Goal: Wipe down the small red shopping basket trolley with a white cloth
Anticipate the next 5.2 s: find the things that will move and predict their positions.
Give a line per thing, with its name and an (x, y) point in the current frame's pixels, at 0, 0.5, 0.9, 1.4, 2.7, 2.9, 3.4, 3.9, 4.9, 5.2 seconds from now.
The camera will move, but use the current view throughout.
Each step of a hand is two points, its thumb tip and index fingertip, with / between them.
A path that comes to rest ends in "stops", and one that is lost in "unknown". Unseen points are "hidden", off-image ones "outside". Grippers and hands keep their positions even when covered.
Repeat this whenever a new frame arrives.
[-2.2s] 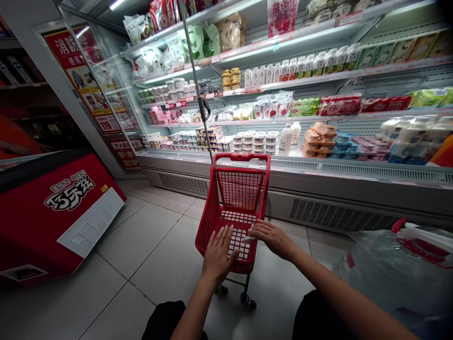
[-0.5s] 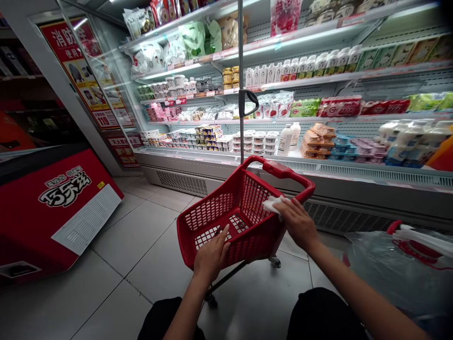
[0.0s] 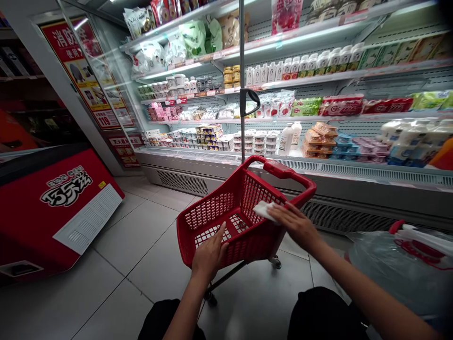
small red shopping trolley: (240, 214) (243, 214) (244, 214) (245, 214) (248, 211) (249, 211) (248, 211) (241, 211) (245, 210) (249, 205)
white cloth: (264, 211) (244, 228) (286, 197) (245, 225) (248, 219) (276, 208) (285, 199) (241, 220) (252, 236) (263, 218)
left hand: (226, 243)/(225, 223) (239, 246)/(235, 224) (237, 245)/(232, 223) (240, 246)/(235, 225) (242, 237)/(240, 218) (239, 237)/(238, 218) (241, 239)/(239, 219) (248, 250)/(241, 225) (232, 255)/(236, 234) (226, 241)/(232, 228)
right hand: (283, 221)/(266, 211) (257, 238)/(243, 228) (306, 210)/(289, 198) (260, 239)/(246, 228) (264, 230)/(250, 219) (297, 217)/(278, 208) (304, 213)/(286, 200) (257, 235)/(243, 222) (273, 244)/(254, 236) (283, 230)/(265, 220)

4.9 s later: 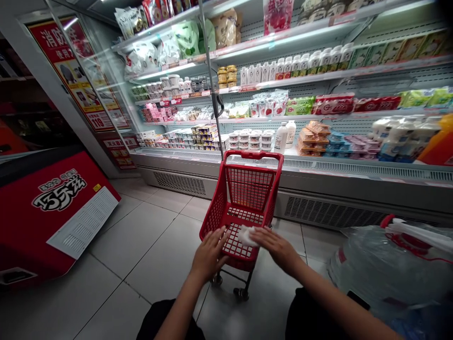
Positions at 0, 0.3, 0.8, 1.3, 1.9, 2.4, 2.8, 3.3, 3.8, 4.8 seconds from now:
white cloth: (248, 236) (259, 218) (255, 240) (250, 250) (268, 251) (288, 243) (272, 234) (280, 233) (237, 219) (243, 220)
left hand: (229, 255)/(232, 235) (222, 242)/(228, 228) (225, 245)/(232, 228) (243, 260)/(243, 238) (257, 255)/(262, 235) (226, 226)/(229, 209) (236, 232)/(237, 211) (219, 220)/(225, 205) (230, 226)/(232, 206) (234, 228)/(235, 208)
right hand: (268, 243)/(249, 236) (278, 228)/(260, 219) (270, 259)/(252, 245) (260, 257)/(247, 244) (266, 259)/(263, 246) (285, 248)/(282, 242) (247, 238)/(249, 222) (281, 237)/(278, 229) (234, 221)/(230, 217) (245, 227)/(236, 213)

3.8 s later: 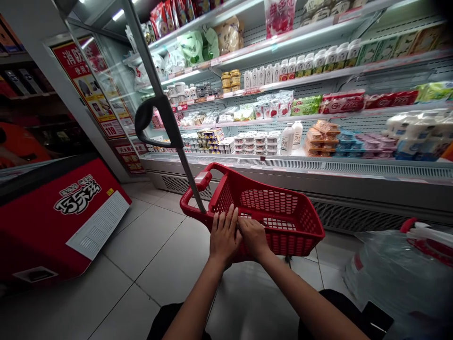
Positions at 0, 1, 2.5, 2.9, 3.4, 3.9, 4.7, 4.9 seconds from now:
small red shopping trolley: (249, 214) (253, 214) (249, 211) (248, 210) (245, 211) (245, 212) (239, 216) (237, 218)
white cloth: (244, 221) (250, 223) (279, 233) (255, 242) (281, 242) (253, 263) (254, 245) (246, 270)
left hand: (237, 229)/(239, 209) (241, 230)/(242, 211) (232, 217)/(227, 200) (249, 232)/(241, 214) (232, 225)/(223, 209) (222, 222)/(223, 212) (246, 254)/(238, 230) (241, 255)/(236, 232)
right hand: (241, 224)/(237, 220) (252, 230)/(243, 215) (299, 253)/(284, 233) (275, 265)/(257, 244) (303, 252)/(283, 242) (269, 273)/(251, 266) (266, 243)/(253, 241) (256, 272)/(247, 274)

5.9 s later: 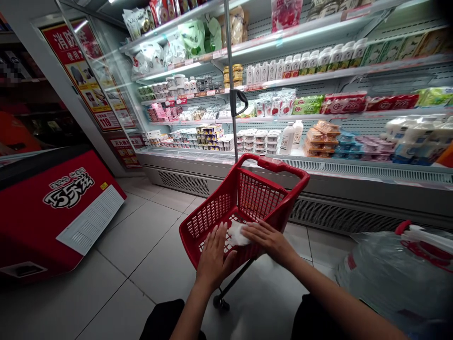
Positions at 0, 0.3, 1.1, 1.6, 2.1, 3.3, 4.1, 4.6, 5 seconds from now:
small red shopping trolley: (240, 216) (245, 213) (247, 213) (248, 214) (247, 211) (249, 212) (243, 209) stops
white cloth: (239, 233) (275, 205) (283, 198) (248, 225) (291, 193) (250, 226) (225, 244) (249, 232) (256, 220)
left hand: (236, 251)/(227, 226) (232, 248)/(230, 226) (228, 243)/(227, 222) (228, 244)/(226, 224) (221, 238)/(221, 219) (239, 247)/(237, 225) (262, 266)/(253, 232) (223, 256)/(225, 231) (224, 264)/(224, 231)
right hand: (257, 238)/(241, 232) (293, 214)/(279, 204) (298, 213)/(285, 200) (265, 234)/(250, 225) (307, 204)/(292, 192) (254, 224)/(249, 227) (235, 250)/(229, 245) (253, 231)/(246, 227) (255, 226)/(250, 219)

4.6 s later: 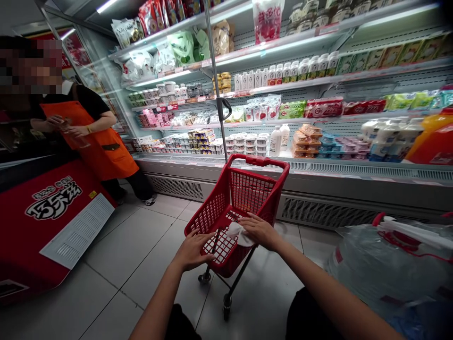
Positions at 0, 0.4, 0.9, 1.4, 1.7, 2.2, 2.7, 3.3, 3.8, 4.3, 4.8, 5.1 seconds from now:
small red shopping trolley: (238, 212) (234, 212) (239, 214) (242, 210) (239, 208) (237, 209) (240, 211) (245, 215) (249, 216) stops
white cloth: (241, 233) (247, 221) (248, 261) (255, 249) (249, 258) (270, 247) (280, 249) (249, 228) (290, 233) (233, 227) (293, 232) (235, 223)
left hand: (216, 258)/(217, 234) (217, 266)/(217, 233) (229, 270)/(231, 241) (236, 259)/(238, 240) (246, 263)/(247, 241) (243, 258)/(245, 232) (240, 240)/(238, 219) (246, 242)/(247, 219) (235, 230)/(233, 210) (232, 236)/(234, 211) (227, 236)/(231, 210) (231, 236)/(235, 211)
right hand: (244, 232)/(237, 228) (246, 227)/(241, 221) (255, 272)/(244, 265) (258, 258)/(247, 249) (252, 259)/(243, 250) (270, 257)/(263, 243) (286, 260)/(279, 245) (257, 232)/(251, 225) (294, 242)/(290, 230) (239, 228)/(233, 222) (295, 242)/(292, 227) (242, 230)/(236, 218)

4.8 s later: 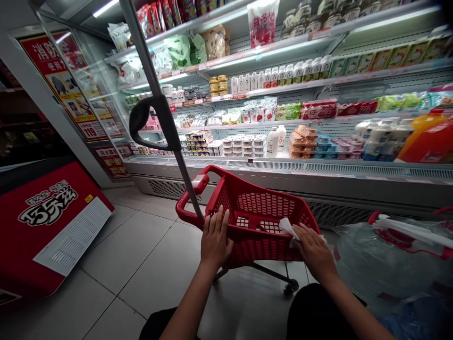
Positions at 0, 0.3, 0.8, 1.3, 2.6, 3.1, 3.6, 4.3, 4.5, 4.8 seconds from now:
small red shopping trolley: (246, 218) (249, 218) (245, 217) (248, 217) (236, 211) (234, 208) (230, 211) (229, 210) (228, 212) (225, 215)
white cloth: (291, 232) (234, 224) (261, 230) (237, 223) (258, 233) (262, 254) (261, 245) (268, 235) (252, 254) (241, 256)
left hand: (226, 238)/(230, 211) (230, 237)/(233, 212) (222, 238)/(229, 215) (232, 239)/(235, 214) (230, 237)/(233, 216) (244, 230)/(235, 215) (225, 230)/(222, 216) (229, 240)/(231, 221) (213, 239)/(216, 223) (218, 249)/(215, 233)
right hand: (294, 242)/(290, 227) (241, 232)/(235, 219) (275, 242)/(264, 229) (245, 233)/(239, 220) (277, 245)/(262, 230) (279, 262)/(262, 250) (276, 252)/(259, 239) (280, 243)/(268, 237) (269, 261)/(252, 251) (254, 250)/(239, 248)

